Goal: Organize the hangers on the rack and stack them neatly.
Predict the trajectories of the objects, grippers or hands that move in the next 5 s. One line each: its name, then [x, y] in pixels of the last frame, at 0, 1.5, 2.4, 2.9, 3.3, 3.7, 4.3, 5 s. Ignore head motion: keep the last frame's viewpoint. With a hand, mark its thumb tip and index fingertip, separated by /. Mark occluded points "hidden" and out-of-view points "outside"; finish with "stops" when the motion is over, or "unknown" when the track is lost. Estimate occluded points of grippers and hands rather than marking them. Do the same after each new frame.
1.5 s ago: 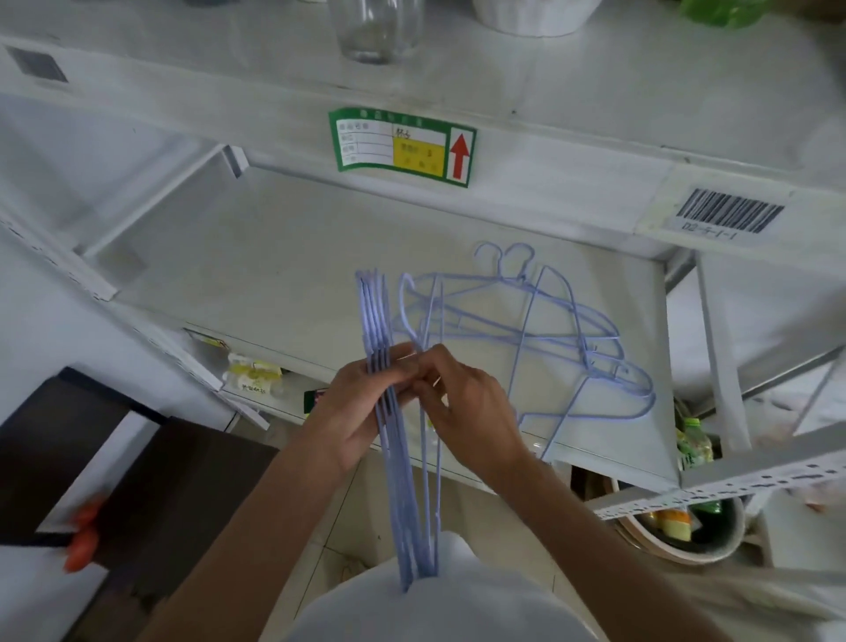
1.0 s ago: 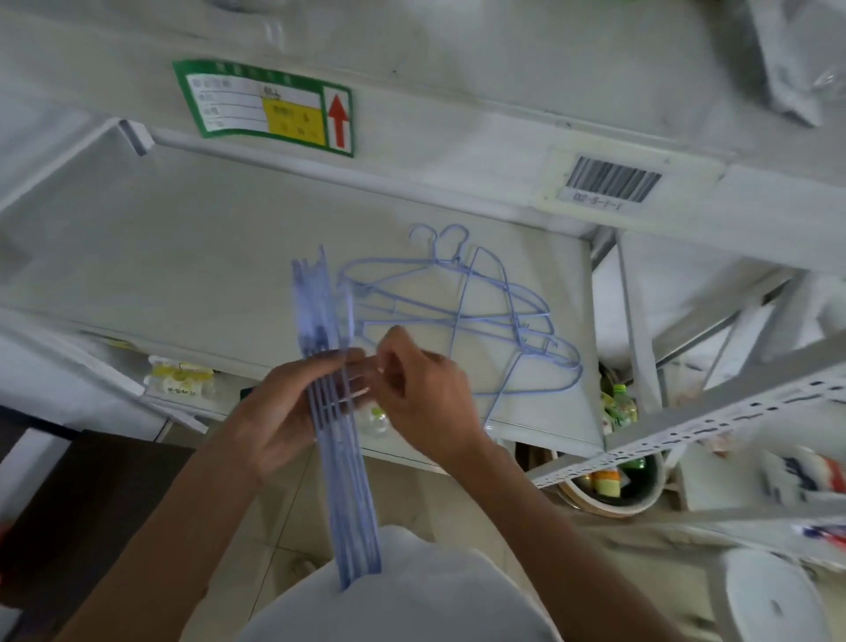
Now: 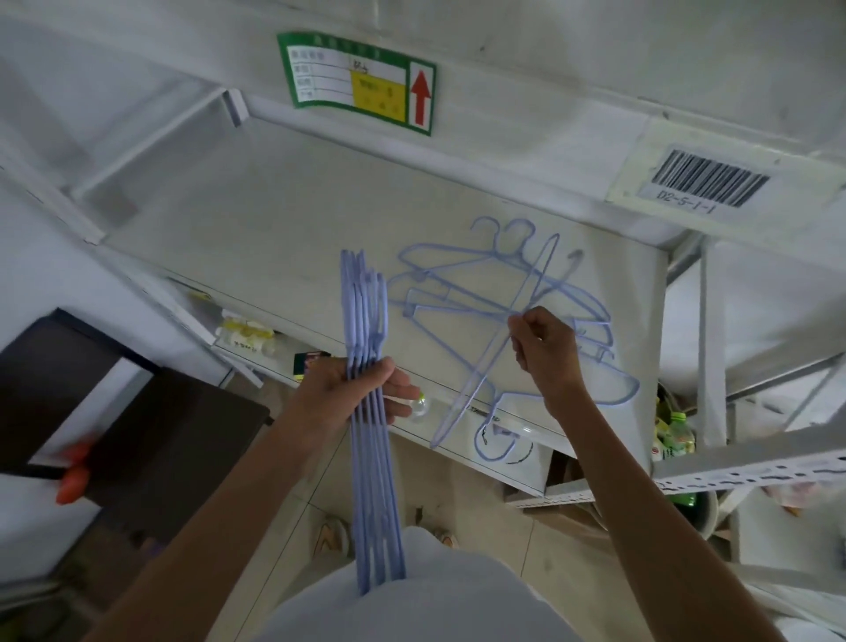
stack of light blue hangers: [371, 424] [282, 413] [327, 395] [305, 375] [253, 370] [171, 356] [278, 358] [305, 336]
light blue plastic hanger: [513, 360] [513, 360] [511, 366] [472, 389] [445, 357] [404, 308] hidden hidden
left hand: [386, 362]/[405, 378] [317, 347]/[357, 352] [344, 330]/[378, 330] [327, 317]/[360, 315] [283, 301]/[320, 315] [234, 281]/[280, 300] [303, 310]/[331, 303] [323, 287]/[345, 279]
right hand: [513, 319]/[520, 339] [257, 515]/[224, 527] [505, 419]/[506, 410] [481, 358]/[486, 365] [428, 325]/[441, 323] [399, 300]/[399, 291] [338, 294]/[338, 293] [322, 439]/[317, 460]

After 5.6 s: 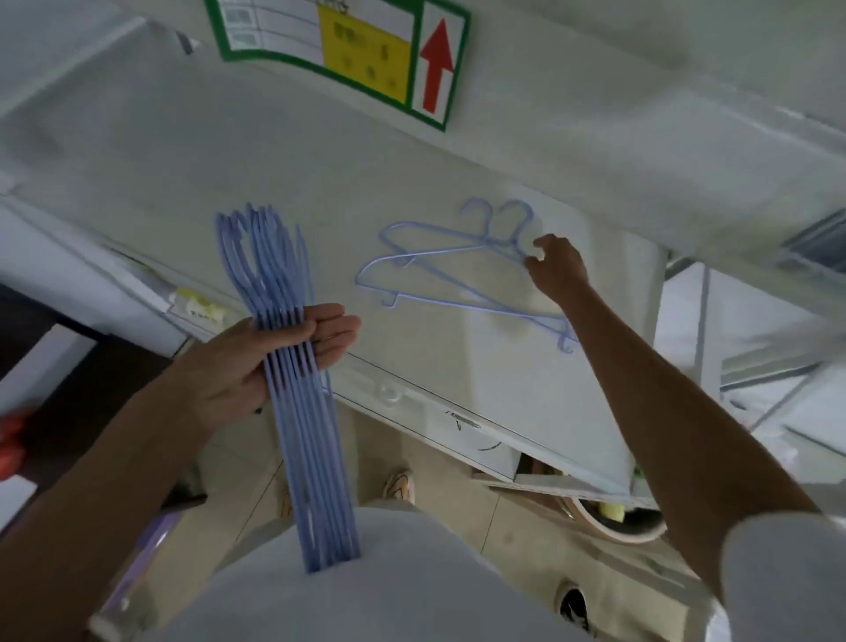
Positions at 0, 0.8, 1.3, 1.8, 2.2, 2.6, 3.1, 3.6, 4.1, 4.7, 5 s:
stack of light blue hangers: [299, 390] [278, 401] [254, 423] [200, 539] [263, 569] [287, 580] outside outside outside outside outside
light blue plastic hanger: [476, 278] [490, 282] [403, 336] [237, 547] hidden hidden hidden hidden hidden hidden hidden
light blue plastic hanger: [492, 270] [496, 284] [406, 342] [215, 569] hidden hidden hidden hidden hidden hidden hidden
left hand: [308, 328]/[340, 313] [282, 351]/[303, 330] [270, 368]/[294, 356] [238, 514]/[285, 490] [291, 533]/[339, 504] [326, 526]/[372, 493] [398, 574]/[419, 561] [401, 613]/[425, 603] outside/[306, 583] outside/[319, 562] [304, 624]/[280, 549]
right hand: [528, 259]/[536, 248] [531, 277]/[538, 269] [431, 328]/[431, 332] [238, 524]/[230, 510] [298, 561]/[303, 553] outside outside outside outside outside outside

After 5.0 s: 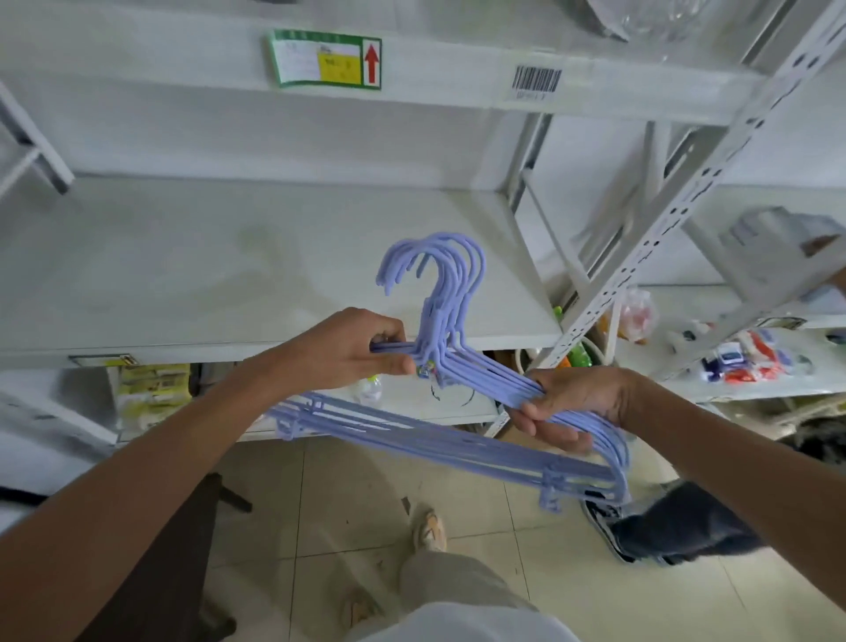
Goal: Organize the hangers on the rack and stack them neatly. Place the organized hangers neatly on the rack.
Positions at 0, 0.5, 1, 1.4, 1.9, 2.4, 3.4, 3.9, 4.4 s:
stack of light blue hangers: [443, 397] [411, 270] [420, 262] [421, 263] [420, 260] [419, 265] [426, 271] [424, 273] [342, 332]
left hand: [422, 362]/[385, 363] [393, 233]/[380, 253] [401, 245]/[395, 246] [409, 242]/[402, 249] [402, 241]/[395, 244] [389, 256]/[365, 262] [388, 268]/[355, 272] [388, 272]/[353, 277] [289, 358]/[245, 395]
right hand: [514, 413]/[520, 432] [466, 269]/[468, 253] [469, 268]/[463, 230] [453, 251]/[452, 238] [458, 242]/[454, 248] [476, 248]/[485, 263] [471, 265]/[489, 270] [470, 265]/[487, 271] [392, 285]/[394, 278]

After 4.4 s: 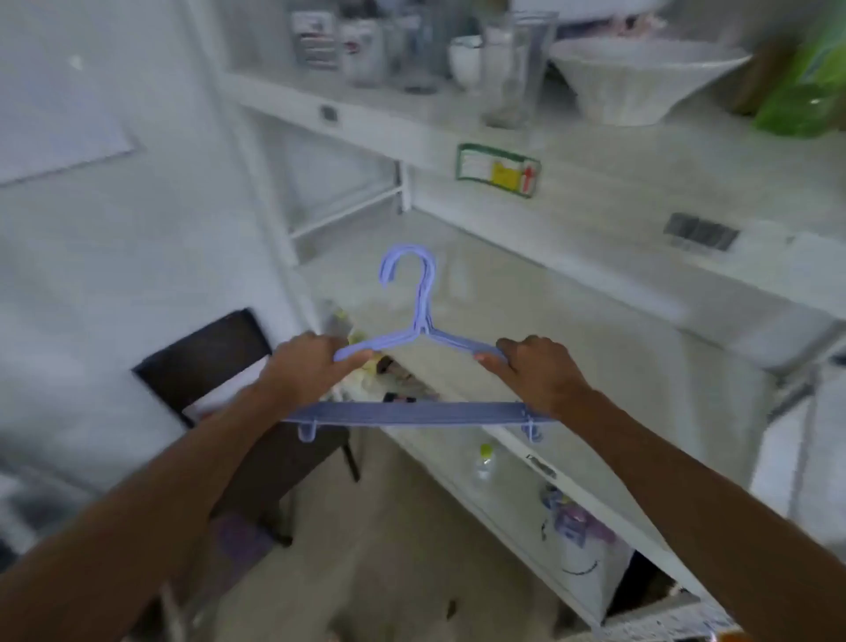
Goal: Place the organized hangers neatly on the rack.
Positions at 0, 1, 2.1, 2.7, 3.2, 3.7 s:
stack of light blue hangers: [423, 368] [268, 437] [326, 361] [326, 319] [342, 268] [379, 249]
left hand: [368, 355]/[341, 364] [199, 426]/[171, 459] [280, 345]/[247, 375] [292, 301]/[266, 325] [309, 247]/[302, 258] [349, 238]/[335, 243]
right hand: [480, 357]/[507, 361] [316, 398]/[374, 409] [369, 332]/[406, 345] [363, 296]/[388, 317] [376, 254]/[389, 273] [404, 233]/[417, 251]

